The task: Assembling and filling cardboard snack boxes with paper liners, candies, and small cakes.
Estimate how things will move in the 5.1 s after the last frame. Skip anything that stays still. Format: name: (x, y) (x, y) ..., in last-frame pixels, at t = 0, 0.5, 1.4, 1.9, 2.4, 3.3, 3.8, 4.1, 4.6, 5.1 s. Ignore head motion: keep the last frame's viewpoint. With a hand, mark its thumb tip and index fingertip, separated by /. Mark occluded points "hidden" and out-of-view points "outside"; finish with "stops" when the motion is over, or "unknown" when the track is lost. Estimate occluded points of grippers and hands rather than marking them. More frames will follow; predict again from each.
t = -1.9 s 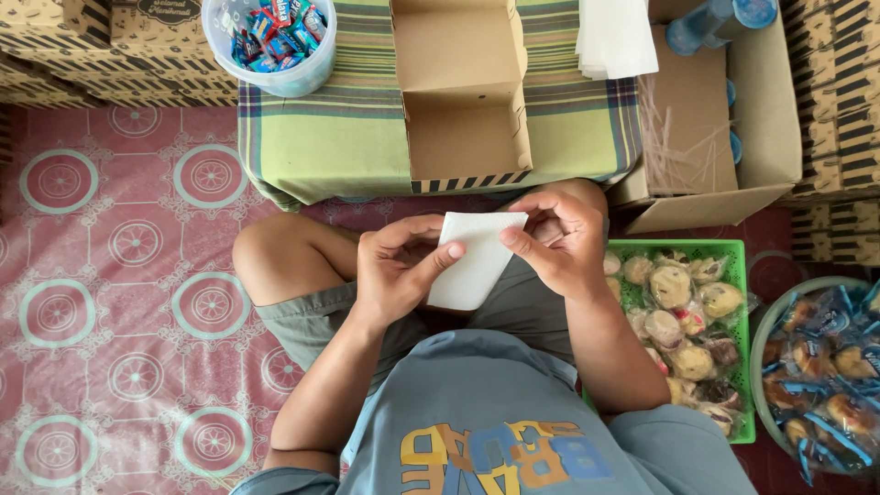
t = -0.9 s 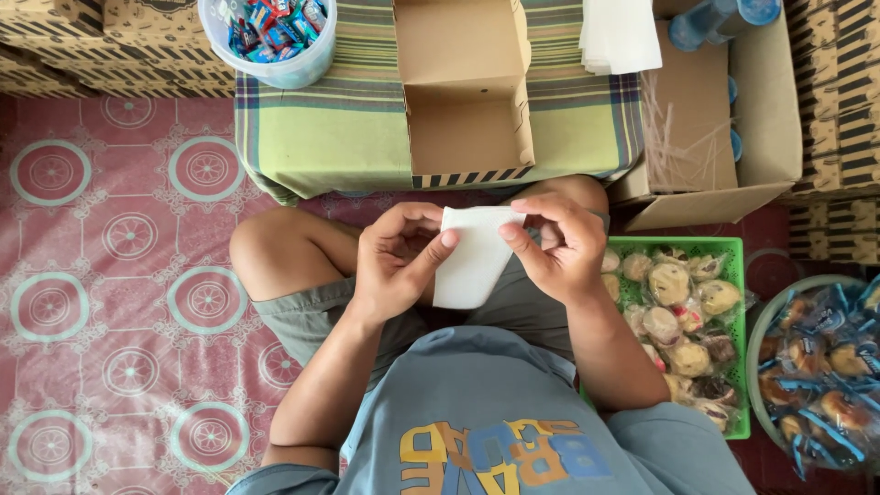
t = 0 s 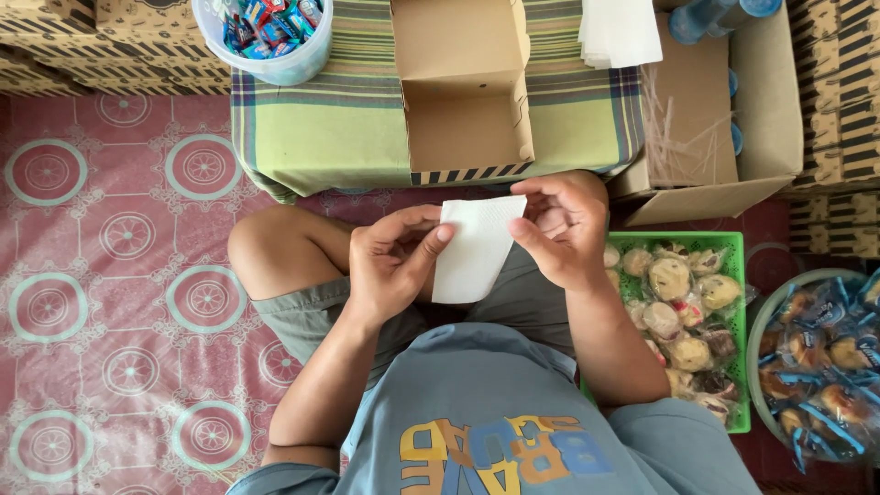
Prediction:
white paper liner: (474, 247) (472, 243) (456, 213) (485, 234) (481, 249) (486, 258) (480, 258) (483, 264) (449, 235) (485, 247)
left hand: (453, 232)/(447, 213) (467, 234)/(454, 211) (447, 213)/(438, 202) (437, 234)/(422, 185) (465, 241)/(451, 208) (455, 241)/(441, 203) (479, 244)/(466, 198) (482, 229)/(489, 213) (455, 200)/(460, 170) (481, 228)/(490, 199)
right hand: (508, 220)/(518, 190) (497, 219)/(506, 185) (500, 228)/(508, 186) (506, 227)/(511, 225) (509, 222)/(512, 230) (510, 218)/(514, 231) (489, 230)/(496, 229) (484, 240)/(492, 238) (502, 245)/(503, 250) (480, 260)/(490, 213)

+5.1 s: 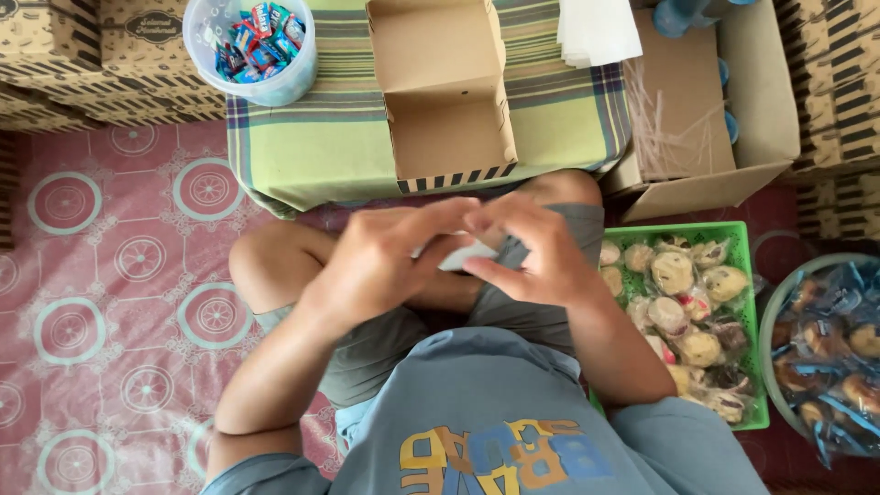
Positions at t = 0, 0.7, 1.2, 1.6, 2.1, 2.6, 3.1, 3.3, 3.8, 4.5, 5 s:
white paper liner: (465, 252) (470, 243) (470, 247) (481, 266) (510, 307) (534, 280) (492, 346) (500, 351) (474, 347) (489, 315) (478, 318)
left hand: (457, 233)/(462, 205) (464, 246)/(452, 193) (461, 238)/(451, 194) (469, 259)/(463, 212) (479, 303)/(475, 254) (458, 308)/(459, 265) (492, 317)/(471, 249) (495, 321)/(471, 257) (464, 314)/(436, 270) (451, 301)/(407, 245) (428, 299)/(404, 266)
right hand: (464, 265)/(471, 219) (473, 219)/(475, 216) (465, 224)/(471, 230) (472, 239)/(476, 246) (519, 274)/(522, 278) (577, 244)/(577, 252) (498, 318)/(495, 321) (501, 306)/(502, 309) (538, 293)/(540, 290) (510, 309)/(516, 307) (521, 298)/(523, 296)

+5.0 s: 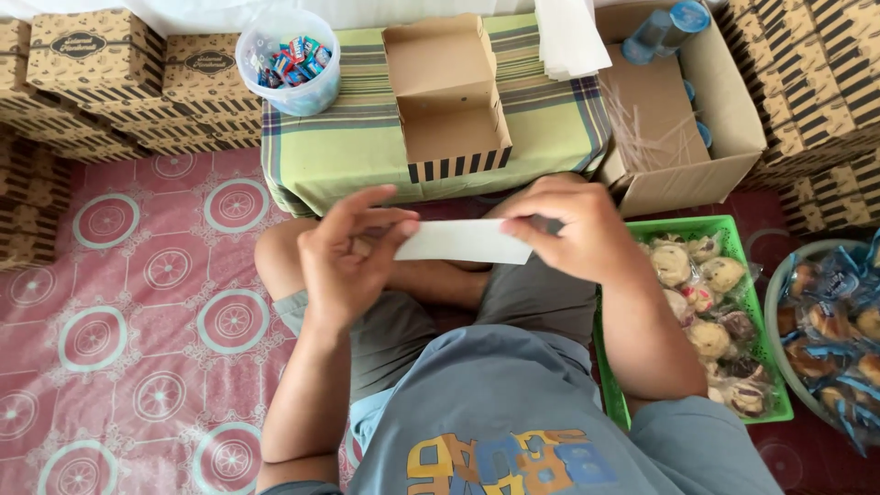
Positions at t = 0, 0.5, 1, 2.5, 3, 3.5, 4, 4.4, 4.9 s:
white paper liner: (463, 241) (474, 254) (468, 260) (467, 242) (447, 218) (449, 235) (461, 212) (453, 246) (464, 231)
left hand: (421, 225)/(400, 190) (458, 249)/(460, 211) (475, 248)/(471, 209) (459, 245)/(444, 208) (441, 225)/(426, 208) (449, 290)/(438, 195) (436, 239)/(423, 221) (427, 252)/(423, 250) (373, 228)/(409, 199)
right hand: (499, 224)/(501, 222) (486, 233)/(488, 229) (481, 234)/(482, 232) (485, 219)/(489, 213) (471, 225)/(484, 220) (486, 226)/(489, 217) (522, 195)/(524, 192) (515, 230)/(514, 234) (506, 226)/(496, 230)

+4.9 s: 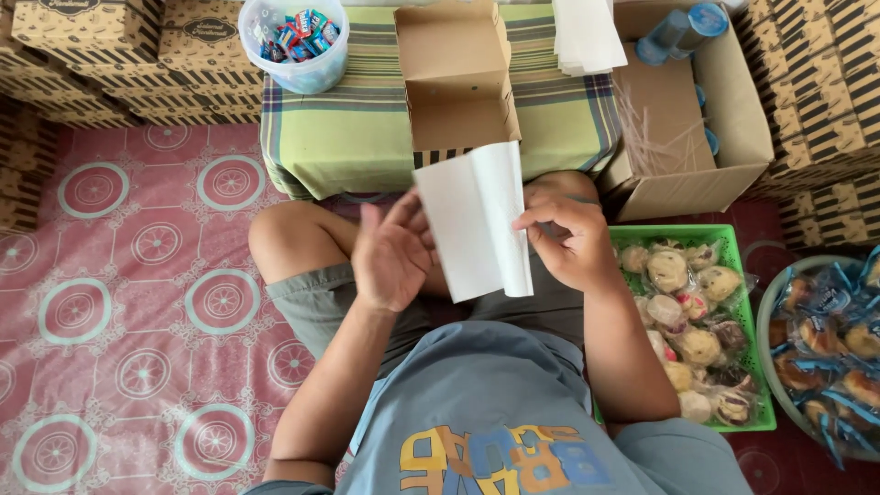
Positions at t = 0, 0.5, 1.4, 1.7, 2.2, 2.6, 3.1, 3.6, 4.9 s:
white paper liner: (476, 223) (486, 197) (442, 106) (439, 110) (436, 114) (429, 55) (447, 97) (442, 116) (441, 122)
open cardboard snack box: (457, 83) (457, 83) (457, 83) (457, 83) (457, 83) (457, 83) (457, 83) (457, 83) (437, 91)
left hand: (380, 213)/(419, 185) (445, 232)/(431, 214) (421, 147)/(375, 118) (449, 167)/(430, 116) (443, 185)/(436, 131) (395, 53)/(416, 50) (400, 78)/(404, 65) (392, 80)/(399, 82) (399, 101)/(421, 63)
right hand: (519, 220)/(509, 223) (533, 187)/(548, 171) (463, 82)/(461, 38) (449, 87)/(435, 52) (442, 94)/(425, 70) (454, 70)/(436, 38) (475, 64)/(470, 41) (464, 86)/(461, 71) (459, 59)/(457, 55)

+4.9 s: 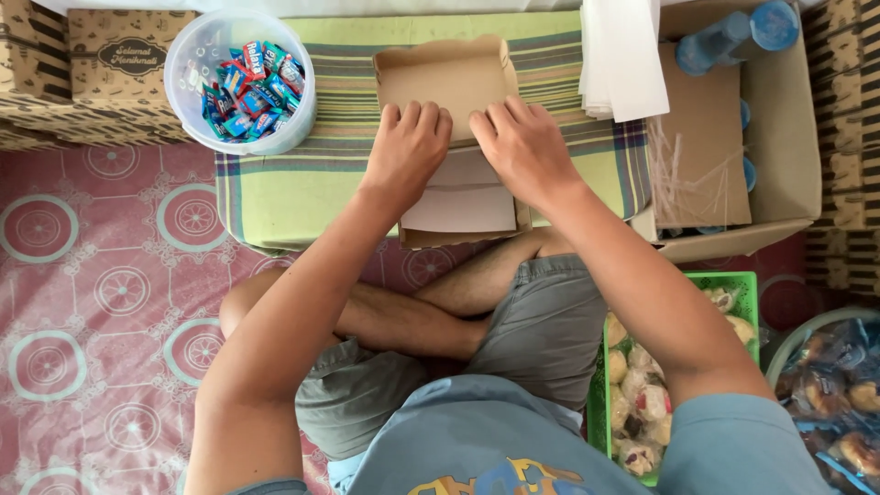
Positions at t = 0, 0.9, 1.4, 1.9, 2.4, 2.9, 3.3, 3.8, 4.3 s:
left hand: (407, 151)/(435, 116) (410, 137)/(425, 120) (419, 188)/(434, 187) (418, 192)/(433, 184) (459, 176)/(484, 167) (437, 210)/(449, 187) (432, 234)/(445, 186) (419, 242)/(445, 185) (426, 223)/(440, 195)
right hand: (483, 124)/(483, 125) (501, 126)/(487, 123) (454, 276)/(460, 228) (466, 274)/(466, 238) (466, 274)/(467, 239) (466, 275)/(466, 238) (464, 278)/(470, 227) (464, 279)/(468, 228) (489, 205)/(483, 186)

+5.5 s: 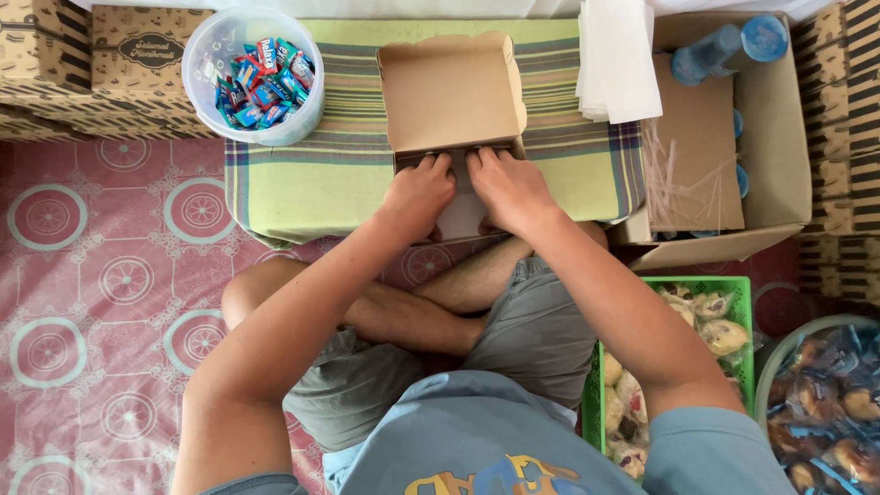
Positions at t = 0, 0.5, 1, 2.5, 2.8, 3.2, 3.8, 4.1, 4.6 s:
white paper liner: (463, 199) (457, 193) (457, 197) (467, 177) (468, 172) (443, 197) (459, 196) (471, 201) (471, 199)
left hand: (428, 232)/(437, 183) (417, 137)/(443, 92) (417, 140)/(433, 115) (416, 142)/(432, 122) (417, 143)/(431, 121) (424, 142)/(434, 110) (426, 151)/(445, 122) (442, 198)/(457, 182) (445, 209)/(458, 176)
right hand: (488, 227)/(482, 166) (493, 162)/(485, 108) (492, 144)/(479, 111) (392, 236)/(421, 200) (413, 207)/(435, 211) (456, 197)/(455, 176) (494, 142)/(486, 104) (499, 138)/(488, 112) (502, 178)/(504, 151)

